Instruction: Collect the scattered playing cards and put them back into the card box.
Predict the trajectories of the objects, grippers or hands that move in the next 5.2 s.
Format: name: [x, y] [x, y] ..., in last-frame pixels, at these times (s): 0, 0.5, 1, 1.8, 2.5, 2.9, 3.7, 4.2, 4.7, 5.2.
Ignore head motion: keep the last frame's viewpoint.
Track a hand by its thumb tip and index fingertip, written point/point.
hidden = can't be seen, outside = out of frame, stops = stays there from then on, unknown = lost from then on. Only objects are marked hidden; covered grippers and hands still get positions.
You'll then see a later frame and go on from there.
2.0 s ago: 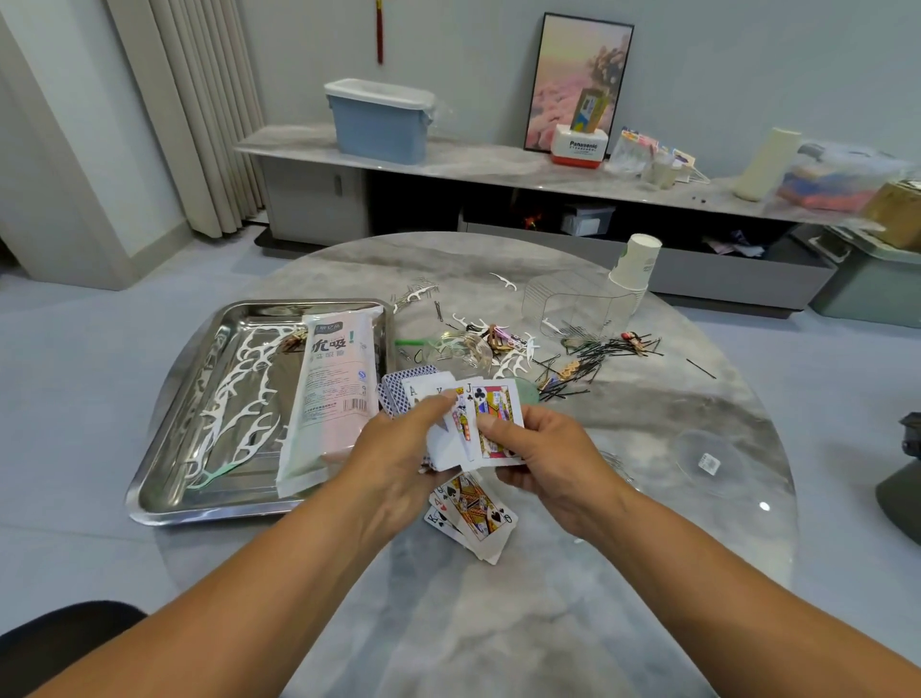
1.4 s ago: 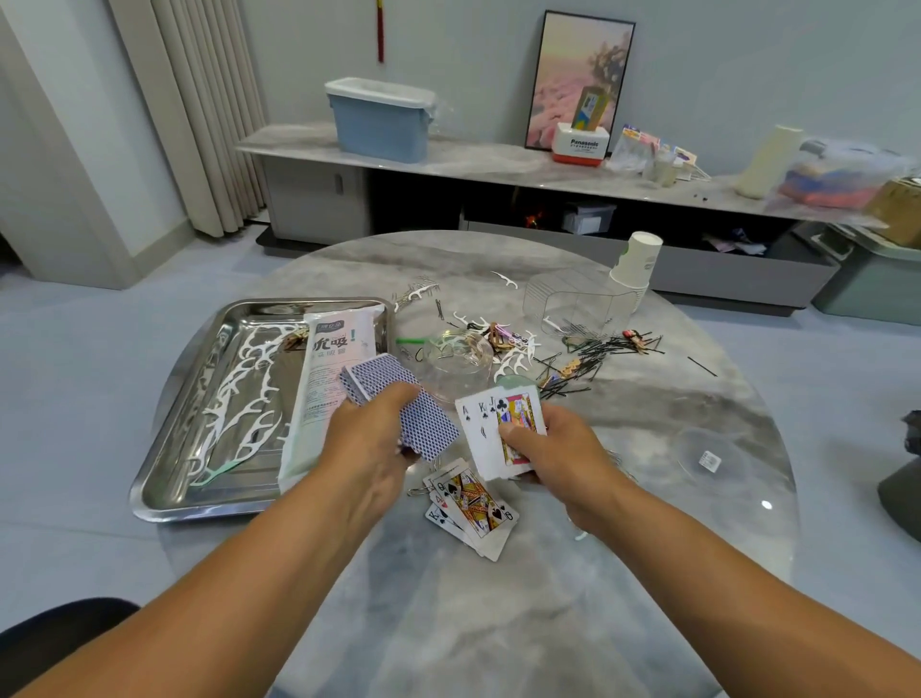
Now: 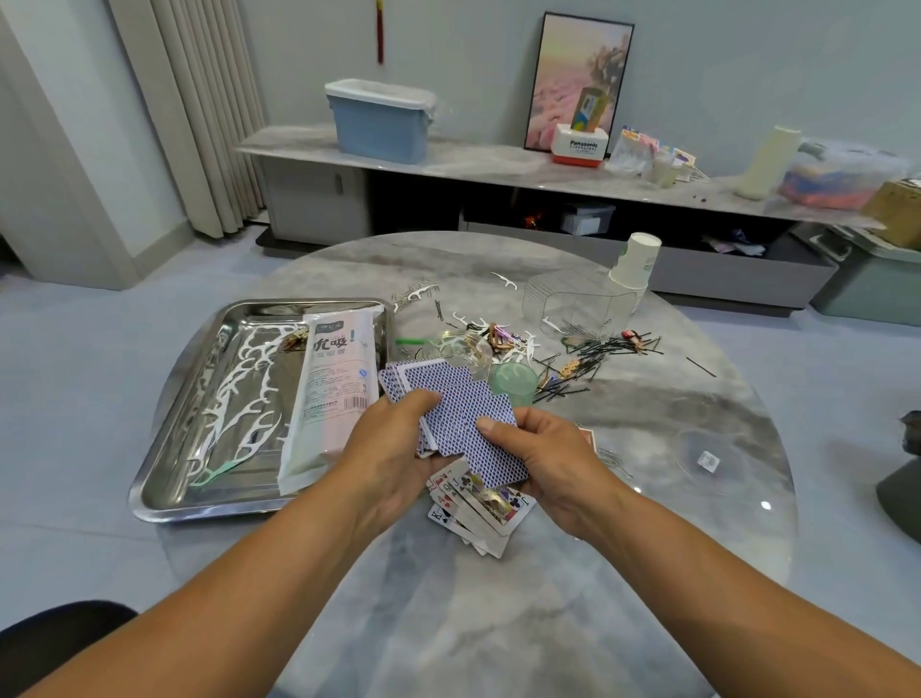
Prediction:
stack of playing cards: [439, 412] [410, 404] [384, 400] [427, 412] [417, 406] [431, 412] [431, 414] [423, 410] [406, 403] [436, 410]
left hand: [441, 398]/[442, 389] [443, 393]/[434, 380] [407, 386]/[394, 379] [458, 418]/[448, 395] [433, 409]/[426, 394] [454, 408]/[447, 392] [464, 412]/[452, 388] [461, 425]/[450, 393] [413, 399]/[411, 387] [439, 387]/[442, 386]
right hand: [475, 423]/[478, 423] [484, 416]/[474, 413] [454, 500]/[481, 486] [469, 427]/[467, 424] [502, 447]/[499, 432] [479, 414]/[482, 426] [458, 436]/[490, 386] [466, 432]/[477, 405] [505, 483]/[491, 461] [464, 426]/[466, 425]

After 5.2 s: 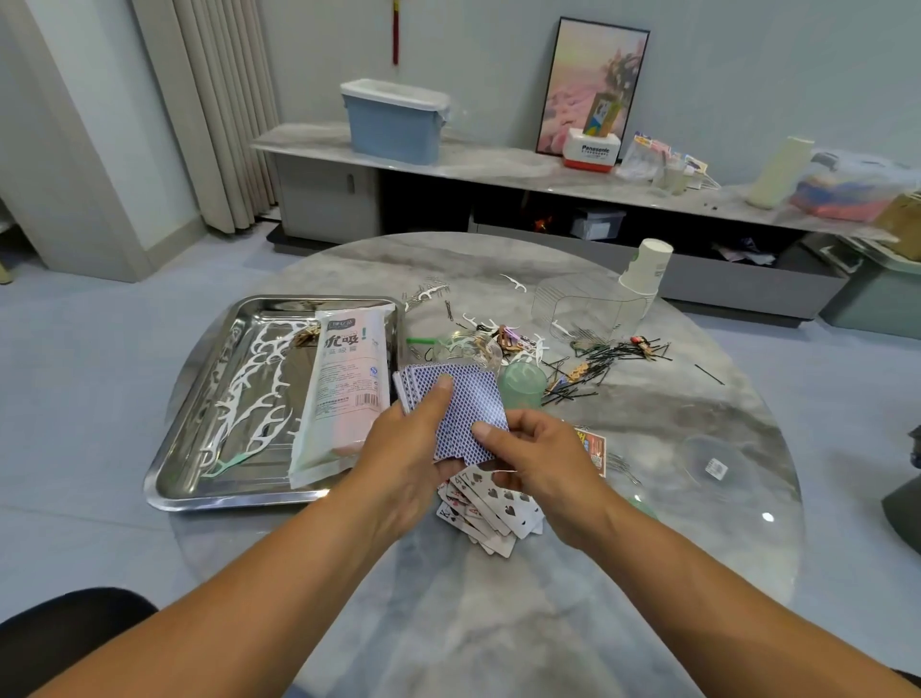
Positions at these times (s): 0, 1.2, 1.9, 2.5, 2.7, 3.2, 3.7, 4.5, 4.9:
stack of playing cards: [448, 409] [422, 407] [403, 412] [443, 417] [463, 416] [425, 413] [412, 414] stops
left hand: [452, 386]/[454, 386] [424, 409]/[423, 384] [407, 407]/[406, 393] [469, 421]/[448, 404] [452, 401]/[462, 403] [455, 412]/[438, 393] [420, 402]/[410, 387] [435, 399]/[432, 395] [421, 405]/[419, 392]
right hand: [475, 426]/[477, 425] [481, 489]/[495, 501] [507, 442]/[525, 410] [484, 408]/[480, 417] [488, 417]/[492, 426] [504, 411]/[494, 412] [500, 479]/[501, 481] [494, 434]/[494, 428] [509, 468]/[516, 448]

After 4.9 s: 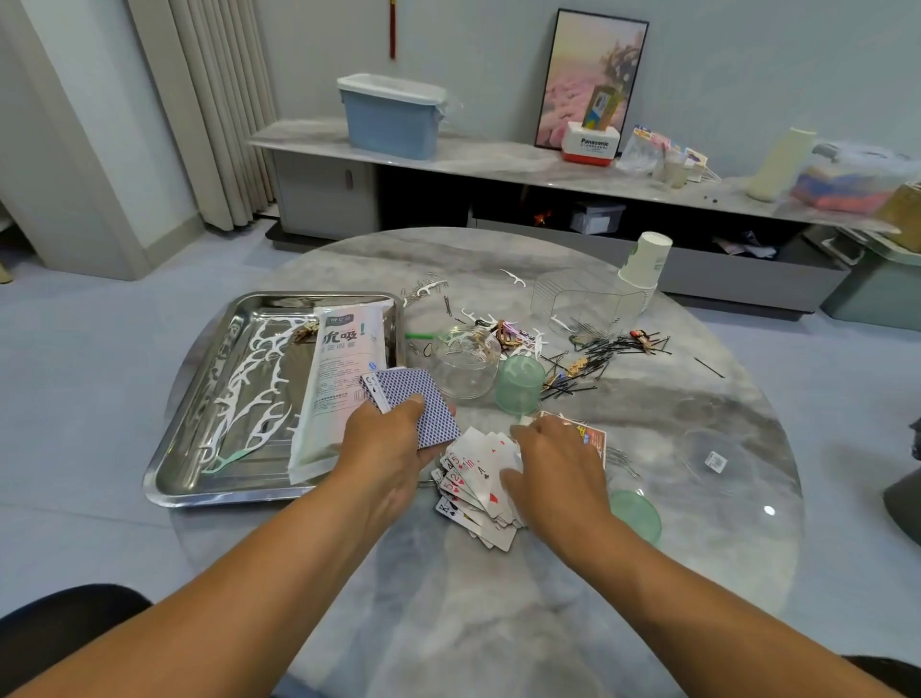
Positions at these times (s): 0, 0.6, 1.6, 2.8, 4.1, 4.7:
stack of playing cards: [412, 404] [447, 405] [432, 404] [448, 404] [431, 400] [449, 406]
left hand: [419, 400]/[417, 387] [448, 401]/[453, 386] [443, 392]/[442, 376] [461, 388]/[468, 384] [437, 398]/[435, 386] [461, 397]/[459, 384]
right hand: [508, 462]/[515, 442] [476, 420]/[482, 422] [512, 391]/[500, 392] [480, 422]/[490, 393] [512, 413]/[496, 407] [474, 418]/[482, 413]

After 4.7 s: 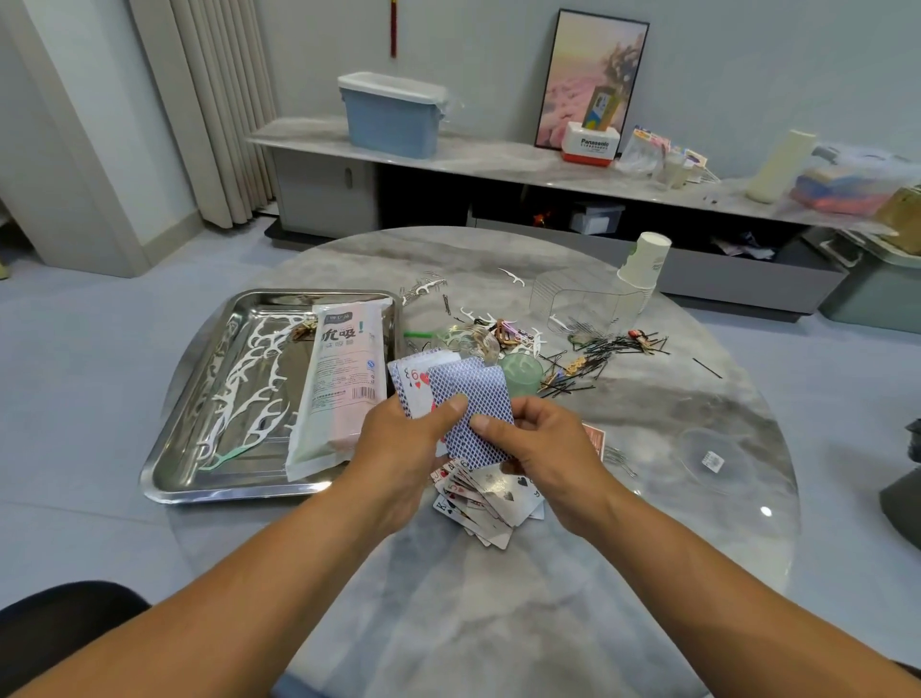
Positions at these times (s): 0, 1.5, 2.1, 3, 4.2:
stack of playing cards: [448, 404] [459, 406] [446, 405] [459, 420] [485, 475]
left hand: [459, 395]/[458, 382] [464, 405]/[463, 387] [439, 386]/[450, 385] [482, 423]/[458, 396] [455, 490]/[443, 465]
right hand: [472, 416]/[480, 412] [479, 426]/[494, 387] [480, 419]/[497, 386] [483, 391]/[490, 408] [484, 461]/[524, 453]

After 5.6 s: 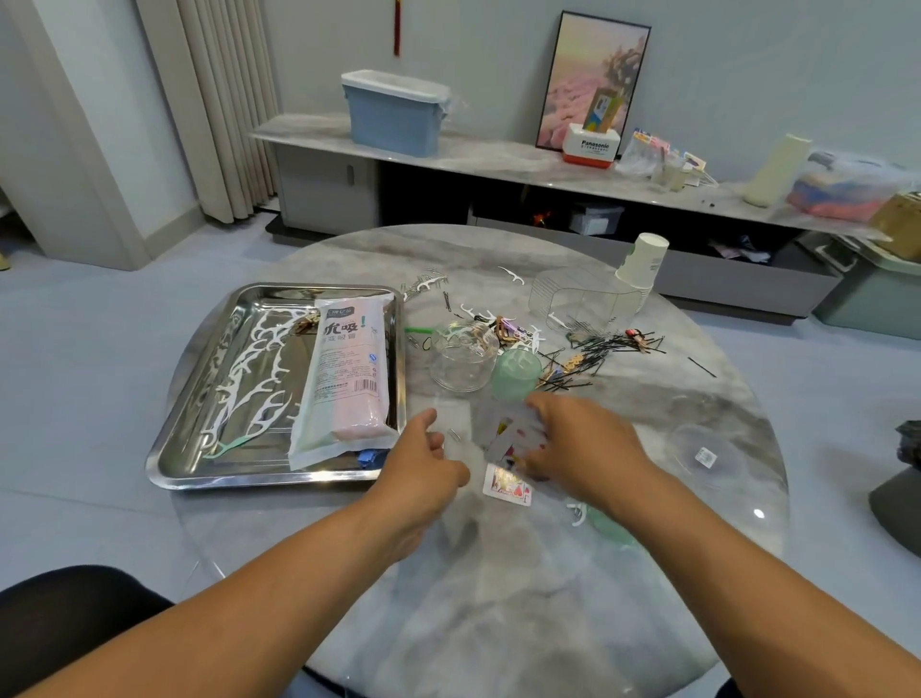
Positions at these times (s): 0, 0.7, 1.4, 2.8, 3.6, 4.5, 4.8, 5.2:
stack of playing cards: [509, 435] [515, 444] [502, 484] [500, 464] [452, 397] [443, 423] [443, 425] [450, 439]
red card box: [588, 429] [588, 429] [588, 429] [588, 429] [565, 419] [486, 387] [493, 394] [505, 401]
left hand: [462, 476]/[430, 414] [499, 492]/[468, 436] [481, 503]/[495, 428] [505, 502]/[492, 410] [442, 347]/[462, 364] [499, 403]/[485, 374] [503, 410]/[486, 387] [511, 401]/[497, 381]
right hand: [529, 459]/[537, 433] [508, 451]/[520, 422] [504, 475]/[495, 419] [506, 485]/[493, 450] [552, 450]/[577, 375] [488, 425]/[488, 381] [522, 380]/[507, 362] [519, 391]/[522, 357]

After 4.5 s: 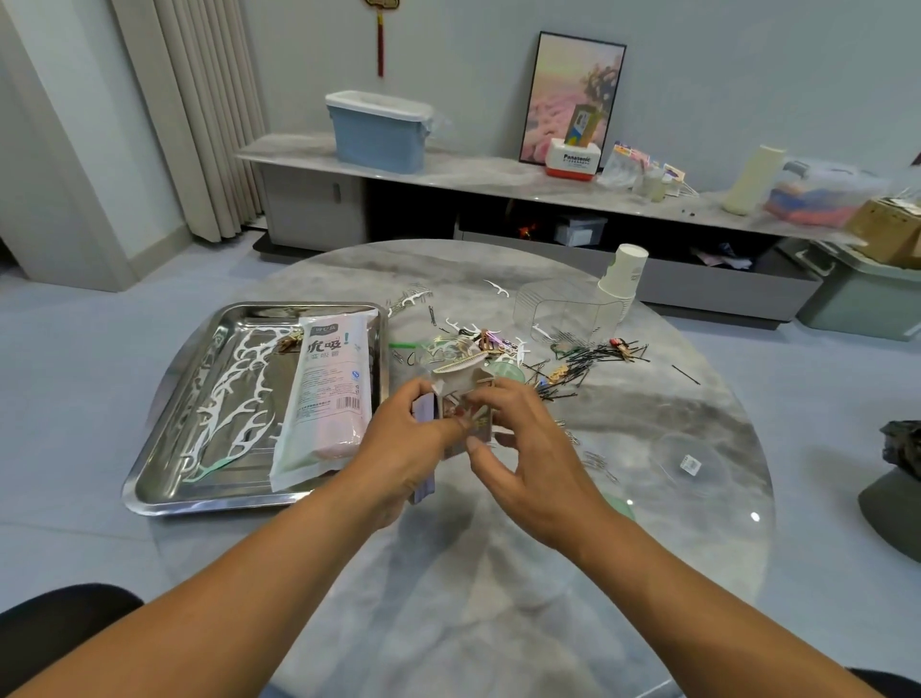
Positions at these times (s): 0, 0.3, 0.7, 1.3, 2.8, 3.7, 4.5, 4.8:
stack of playing cards: [423, 439] [424, 441] [431, 456] [430, 468] [527, 384] [565, 386] [560, 399] [559, 399]
red card box: [463, 403] [470, 409] [482, 415] [481, 429] [473, 449] [492, 431] [499, 435] [499, 436]
left hand: [479, 418]/[464, 389] [483, 425]/[466, 402] [491, 415]/[478, 396] [449, 389]/[452, 398] [474, 362]/[475, 375] [482, 479]/[486, 383] [488, 477]/[501, 375] [488, 478]/[503, 378]
right hand: [468, 440]/[467, 396] [500, 394]/[486, 376] [498, 405]/[501, 371] [496, 418]/[503, 396] [508, 385]/[522, 377] [541, 391]/[554, 371] [531, 397]/[550, 383] [531, 397]/[549, 380]

